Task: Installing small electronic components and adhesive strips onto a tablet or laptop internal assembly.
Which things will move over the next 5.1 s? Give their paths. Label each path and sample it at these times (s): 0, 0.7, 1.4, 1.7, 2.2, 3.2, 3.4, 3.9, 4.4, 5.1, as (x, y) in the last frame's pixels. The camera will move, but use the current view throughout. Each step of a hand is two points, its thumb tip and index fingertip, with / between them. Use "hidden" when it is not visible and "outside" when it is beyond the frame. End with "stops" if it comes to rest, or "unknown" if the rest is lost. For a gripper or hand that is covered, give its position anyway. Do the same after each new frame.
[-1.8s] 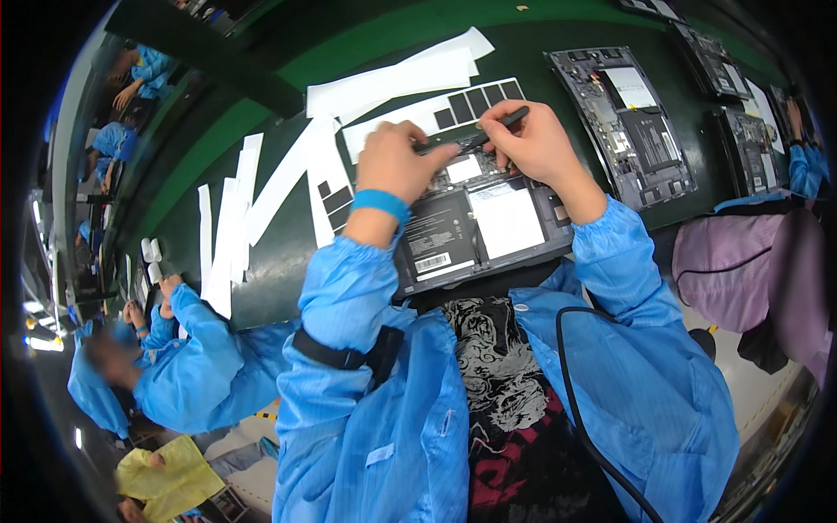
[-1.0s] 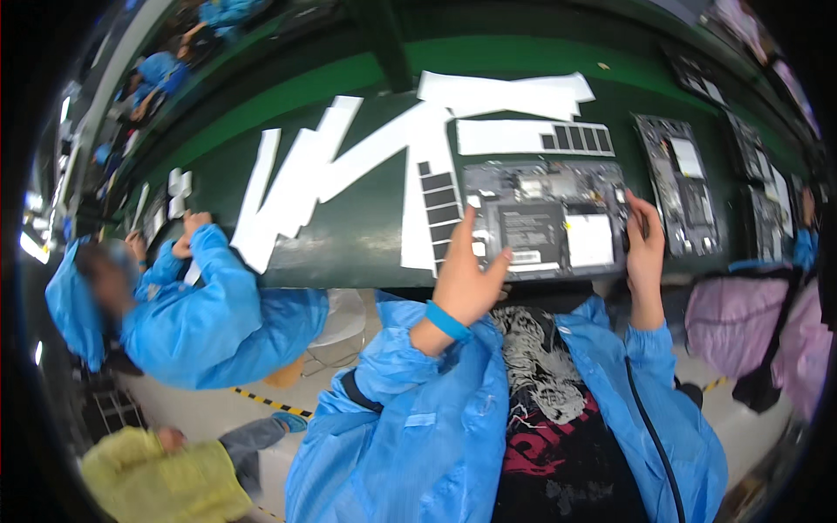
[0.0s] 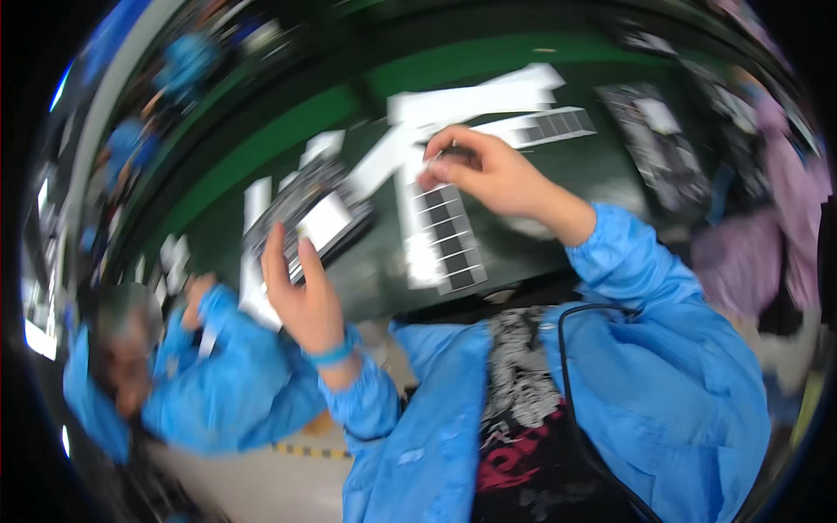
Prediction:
open tablet assembly: (654, 144) (649, 148) (566, 213) (551, 212) stops
black tweezers: (454, 157) (683, 165) (582, 263) (642, 178) (523, 139) (446, 163) (487, 134) (552, 151) stops
small black adhesive patch: hidden hidden (420, 191) (420, 191) (419, 190) (415, 187) (436, 156) (511, 174) stops
left hand: (304, 242)/(282, 226) (656, 212)/(624, 175) (510, 204)/(479, 169) (524, 277)/(482, 232) (439, 222)/(415, 197) (457, 223)/(420, 192) (456, 225)/(419, 194) (497, 217)/(480, 184) (503, 224)/(487, 188) (532, 219)/(510, 178)
right hand: (438, 169)/(429, 161) (677, 173)/(682, 156) (570, 282)/(571, 268) (627, 191)/(628, 176) (535, 127)/(525, 129) (435, 164)/(428, 160) (474, 129)/(465, 126) (546, 143)/(540, 148) (544, 149)/(539, 152) (541, 149)/(537, 154)

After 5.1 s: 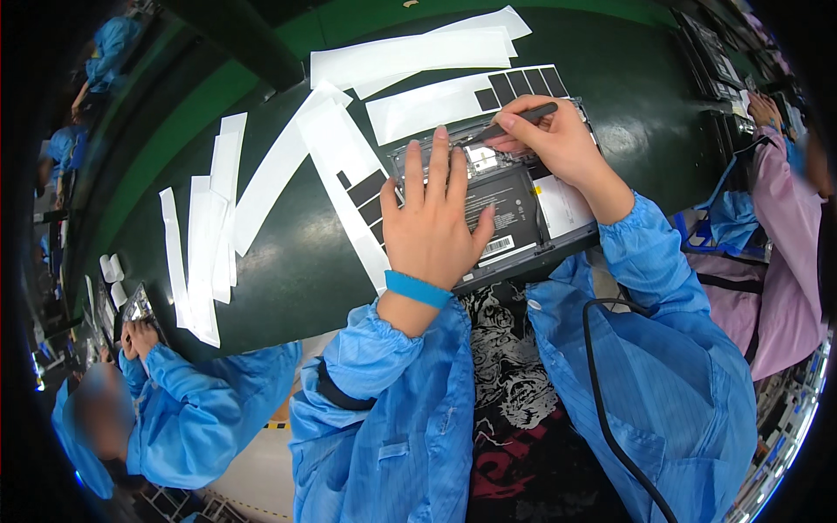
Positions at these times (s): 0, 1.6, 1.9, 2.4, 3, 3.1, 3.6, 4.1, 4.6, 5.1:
black tweezers: (510, 124) (435, 91) (630, 113) (594, 110) (594, 112) (594, 112) (594, 114) (594, 111) (541, 64) (530, 63)
small black adhesive patch: (344, 179) (372, 140) (585, 121) (557, 123) (562, 130) (562, 131) (560, 132) (558, 128) hidden hidden
left hand: (486, 206)/(458, 155) (405, 229)/(377, 189) (508, 226)/(492, 189) (572, 207)/(574, 164) (573, 211)/(577, 174) (575, 212)/(578, 174) (575, 213)/(581, 171) (595, 208)/(579, 141) (506, 138)/(454, 101) (516, 140)/(475, 103)
right hand: (503, 116)/(495, 120) (422, 87)/(415, 86) (631, 102)/(621, 105) (592, 99)/(582, 104) (587, 105)/(576, 109) (587, 106)/(577, 110) (584, 109)/(576, 110) (585, 105)/(577, 109) (531, 59)/(529, 66) (510, 66)/(512, 73)

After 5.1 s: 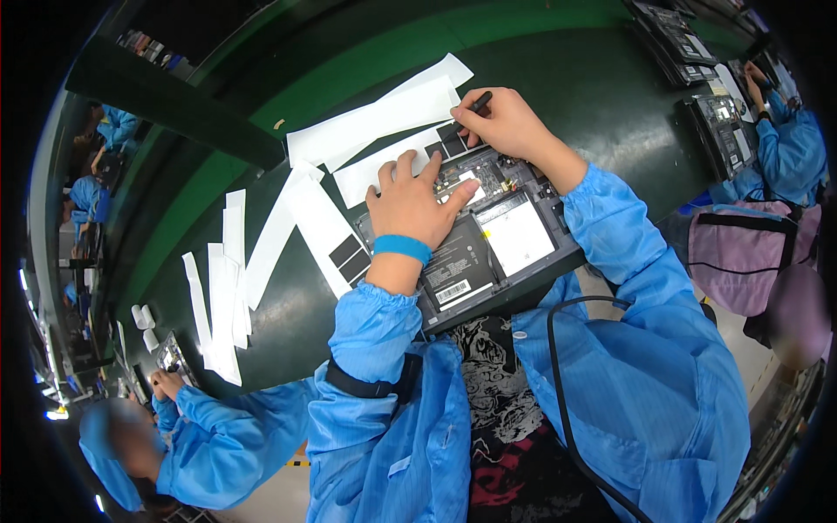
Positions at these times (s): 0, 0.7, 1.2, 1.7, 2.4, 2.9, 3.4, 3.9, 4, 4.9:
black tweezers: (473, 107) (470, 113) (469, 113) (471, 116) (514, 137) (508, 145) (501, 154) stops
black adhesive strip: (435, 150) (435, 149) (434, 151) (433, 150) (454, 170) stops
right hand: (454, 115)/(460, 120) (457, 116)/(451, 113) (455, 116)/(456, 123) (455, 115)/(447, 110) (497, 131)/(485, 133) (491, 145)/(480, 143) (486, 153)/(479, 152) stops

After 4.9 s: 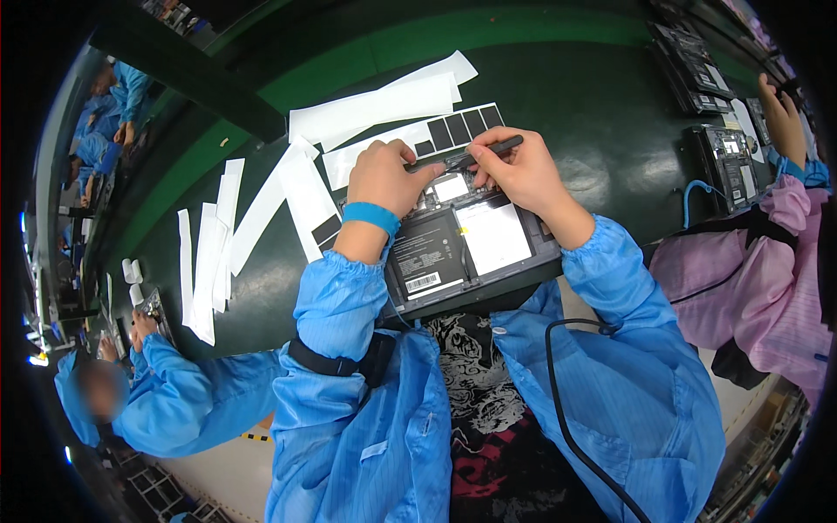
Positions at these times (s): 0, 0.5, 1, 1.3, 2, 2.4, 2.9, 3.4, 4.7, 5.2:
open tablet assembly: (452, 231) (452, 231) (449, 226) (434, 236) (237, 253) (226, 263) stops
black tweezers: (488, 152) (528, 125) hidden hidden hidden hidden hidden hidden hidden hidden
left hand: (435, 166)/(406, 171) (444, 172)/(420, 177) (407, 279)/(367, 237) (385, 299)/(338, 248) (223, 286)/(198, 282) unknown
right hand: (474, 151)/(470, 154) (510, 116)/(506, 124) (558, 196)/(550, 174) (562, 213)/(554, 189) (278, 215)/(266, 194) outside unknown

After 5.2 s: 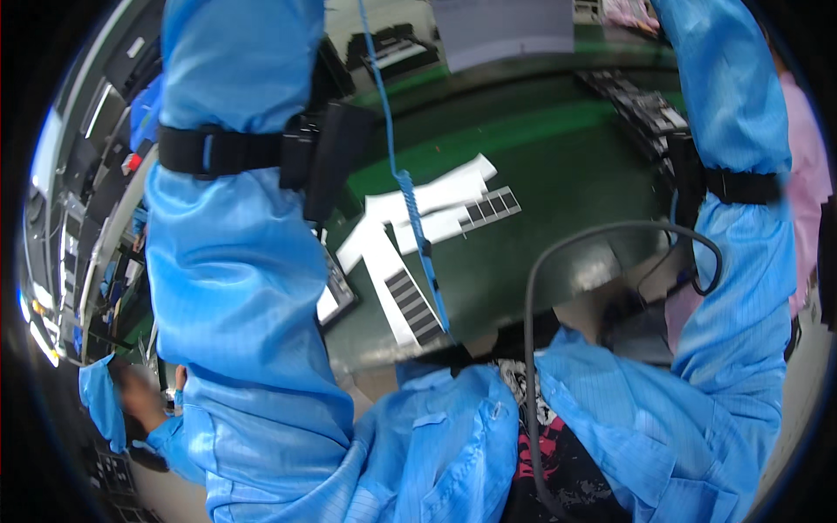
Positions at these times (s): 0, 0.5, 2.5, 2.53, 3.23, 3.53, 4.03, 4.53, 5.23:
open tablet assembly: hidden hidden (489, 291) (483, 294) (473, 283) (466, 280) stops
black tweezers: hidden hidden hidden hidden hidden hidden (521, 208) (507, 188) (490, 202)

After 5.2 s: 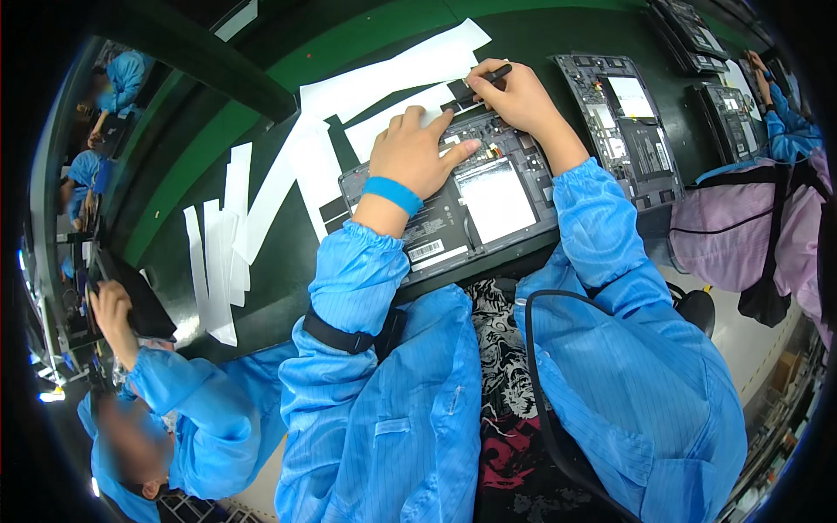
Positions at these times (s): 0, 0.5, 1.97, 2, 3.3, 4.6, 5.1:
black tweezers: (484, 82) (487, 79) (501, 122) (501, 121) (489, 117) stops
black adhesive strip: (459, 93) (460, 93) (446, 147) (446, 147) (440, 135) (446, 137) (449, 135)
left hand: (472, 145)/(446, 114) (476, 148)/(447, 117) (433, 150)/(425, 162) (432, 150)/(424, 161) (426, 138)/(418, 151) (436, 146)/(406, 163) (442, 143)/(401, 158)
right hand: (471, 82)/(472, 83) (474, 76)/(470, 75) (489, 114)/(477, 110) (488, 114)/(476, 110) (477, 110)/(466, 109) (471, 120)/(465, 119) (474, 116)/(474, 122)

